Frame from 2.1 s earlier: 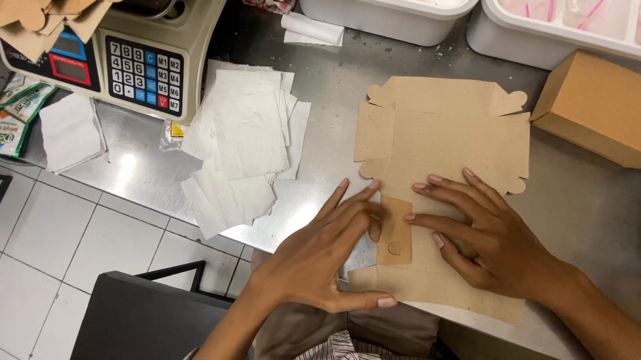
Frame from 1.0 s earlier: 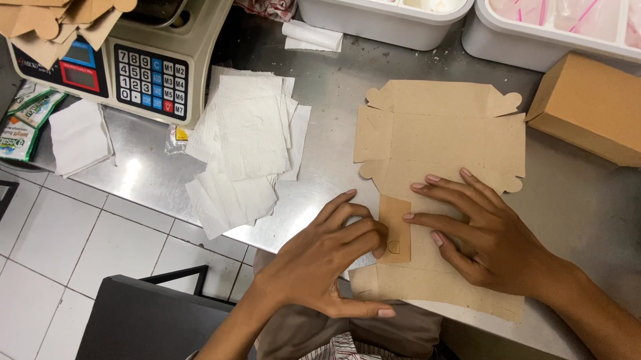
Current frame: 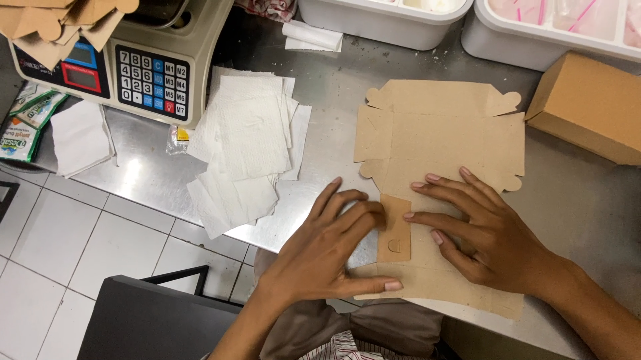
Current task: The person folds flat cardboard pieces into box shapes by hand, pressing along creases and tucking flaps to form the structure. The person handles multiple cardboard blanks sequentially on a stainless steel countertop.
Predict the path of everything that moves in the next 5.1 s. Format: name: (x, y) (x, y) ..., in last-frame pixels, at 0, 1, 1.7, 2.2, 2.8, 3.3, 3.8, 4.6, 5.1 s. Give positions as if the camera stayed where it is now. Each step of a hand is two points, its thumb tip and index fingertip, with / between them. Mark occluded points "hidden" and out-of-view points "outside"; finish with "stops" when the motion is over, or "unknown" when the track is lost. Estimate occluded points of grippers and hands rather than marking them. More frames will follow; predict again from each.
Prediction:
flat brown cardboard box blank: (441, 196) (447, 200) (441, 207) (486, 231) (424, 260) (385, 236) (378, 236) (371, 231) (373, 227)
left hand: (400, 291)/(375, 234) (268, 288)/(276, 296) (352, 227)/(420, 207) (363, 247)/(348, 231) (322, 205)/(334, 201) (342, 198)/(335, 164) (418, 258)/(394, 187) (429, 250)/(439, 203) (423, 248)/(432, 198)
right hand: (435, 233)/(408, 219) (439, 233)/(413, 219) (465, 212)/(475, 233) (626, 191)/(574, 235) (532, 255)/(522, 245) (465, 204)/(485, 207) (462, 218)/(452, 193) (434, 242)/(450, 173) (436, 244)/(448, 171)

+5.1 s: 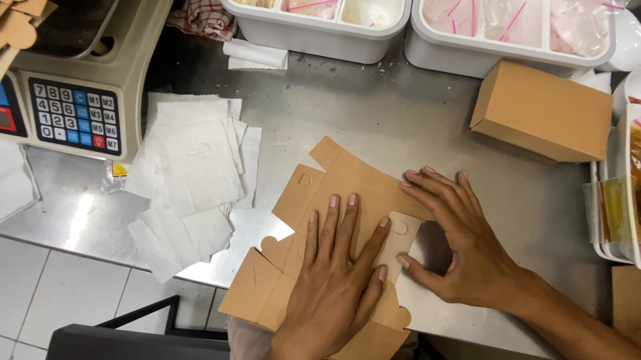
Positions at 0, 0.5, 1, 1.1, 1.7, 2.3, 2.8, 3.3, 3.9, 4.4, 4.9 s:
left hand: (386, 268)/(388, 217) (382, 268)/(397, 227) stops
right hand: (399, 261)/(402, 187) (420, 224)/(408, 185) (411, 239)/(404, 190) (409, 243)/(401, 192) (393, 276)/(400, 195) (400, 264)/(403, 191) (419, 229)/(411, 189) (413, 237)/(409, 191) (390, 288)/(401, 196) (402, 259)/(404, 191) (416, 237)/(412, 191)

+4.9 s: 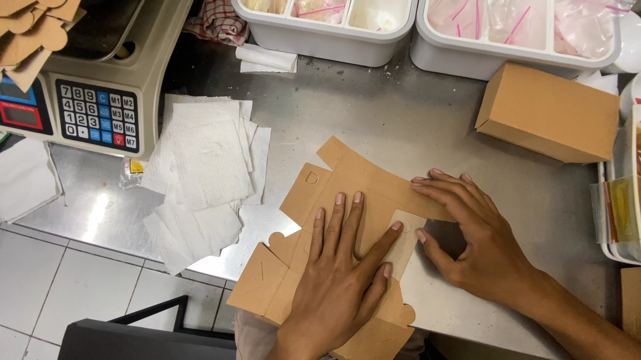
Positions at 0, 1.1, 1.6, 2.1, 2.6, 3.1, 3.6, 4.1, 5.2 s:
flat brown cardboard box blank: (339, 251) (339, 251) (339, 252) (338, 251) (339, 252) (339, 251) (338, 252) (338, 252) (353, 266)
left hand: (388, 264)/(401, 221) (389, 264)/(401, 221) (389, 265)/(402, 222) (388, 264)/(401, 221) (389, 265)/(401, 222) (392, 264)/(381, 207) (390, 265)/(394, 216) (389, 265)/(394, 216) (303, 219)/(314, 197)
right hand: (419, 234)/(415, 187) (401, 264)/(407, 194) (401, 263)/(409, 190) (419, 230)/(414, 191) (414, 238)/(414, 188) (392, 279)/(411, 188) (403, 258)/(411, 186) (422, 226)/(416, 185) (426, 226)/(420, 193)

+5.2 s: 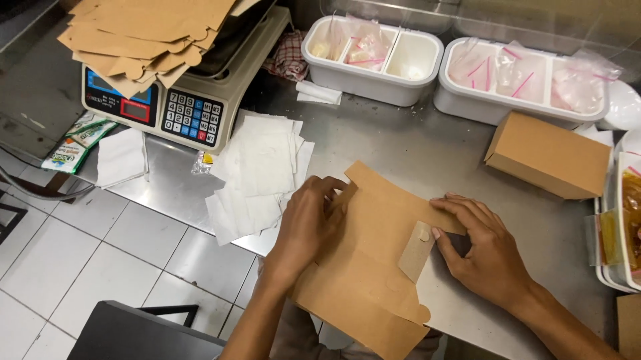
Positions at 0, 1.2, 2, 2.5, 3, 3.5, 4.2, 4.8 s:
flat brown cardboard box blank: (371, 258) (399, 225) (370, 223) (369, 220) stops
left hand: (334, 212)/(346, 196) (443, 223)/(470, 225) (421, 289)/(413, 253) (423, 297)/(415, 256) (422, 292)/(414, 257) (426, 292)/(412, 262) stops
right hand: (437, 232)/(433, 204) (489, 211)/(463, 213) (427, 242)/(420, 208) (426, 254)/(418, 202) (416, 228)/(418, 191) (419, 232)/(422, 190) (431, 261)/(421, 193) (430, 253)/(423, 194)

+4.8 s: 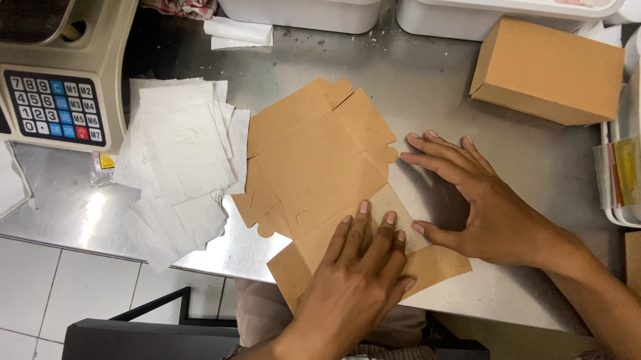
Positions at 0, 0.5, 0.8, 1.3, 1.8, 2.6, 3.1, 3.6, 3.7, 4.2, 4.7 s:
flat brown cardboard box blank: (339, 197) (338, 199) (339, 200) (339, 200) (339, 200) (337, 203) (339, 203) (331, 198) (330, 195) (333, 186) (325, 185)
left hand: (414, 275)/(397, 246) (418, 283)/(401, 240) (423, 313)/(402, 239) (410, 314)/(402, 240) (407, 315)/(401, 240) (412, 312)/(400, 222) (398, 305)/(392, 217) (375, 268)/(382, 227) (372, 264)/(383, 220) (368, 254)/(385, 233) (363, 251)/(381, 232)
right hand: (417, 228)/(400, 158) (400, 206)/(397, 159) (393, 194)/(396, 159) (400, 205)/(399, 156) (415, 224)/(394, 162) (397, 260)/(391, 165) (444, 206)/(426, 144) (433, 200)/(429, 152) (424, 229)/(413, 168) (405, 247)/(390, 176) (375, 259)/(368, 165)

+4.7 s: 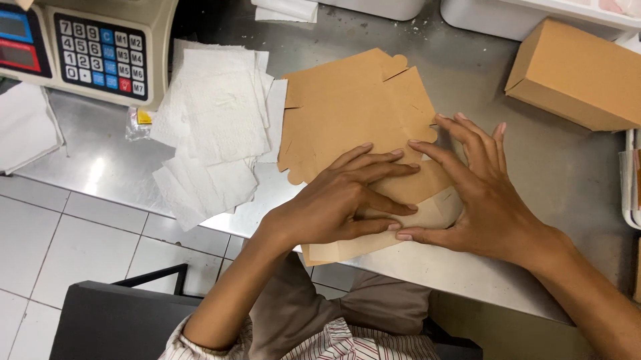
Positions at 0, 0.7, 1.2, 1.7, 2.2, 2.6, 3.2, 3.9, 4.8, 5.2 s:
flat brown cardboard box blank: (363, 162) (362, 165) (360, 164) (361, 173) (361, 176) (390, 196) (510, 120) (396, 178) stops
left hand: (396, 228)/(413, 213) (394, 224)/(404, 217) (394, 220)/(411, 208) (396, 250)/(414, 197) (387, 271)/(416, 210) (377, 229)/(432, 203) (392, 326)/(372, 92) (354, 180)/(347, 133) (361, 191)/(379, 181) (424, 235)/(397, 155)
right hand: (402, 239)/(408, 146) (353, 258)/(360, 152) (425, 236)/(440, 138) (449, 253)/(435, 241) (425, 274)/(428, 254) (523, 231)/(527, 220) outside (480, 114)/(477, 88) (459, 155)/(478, 185) (453, 154)/(433, 165)

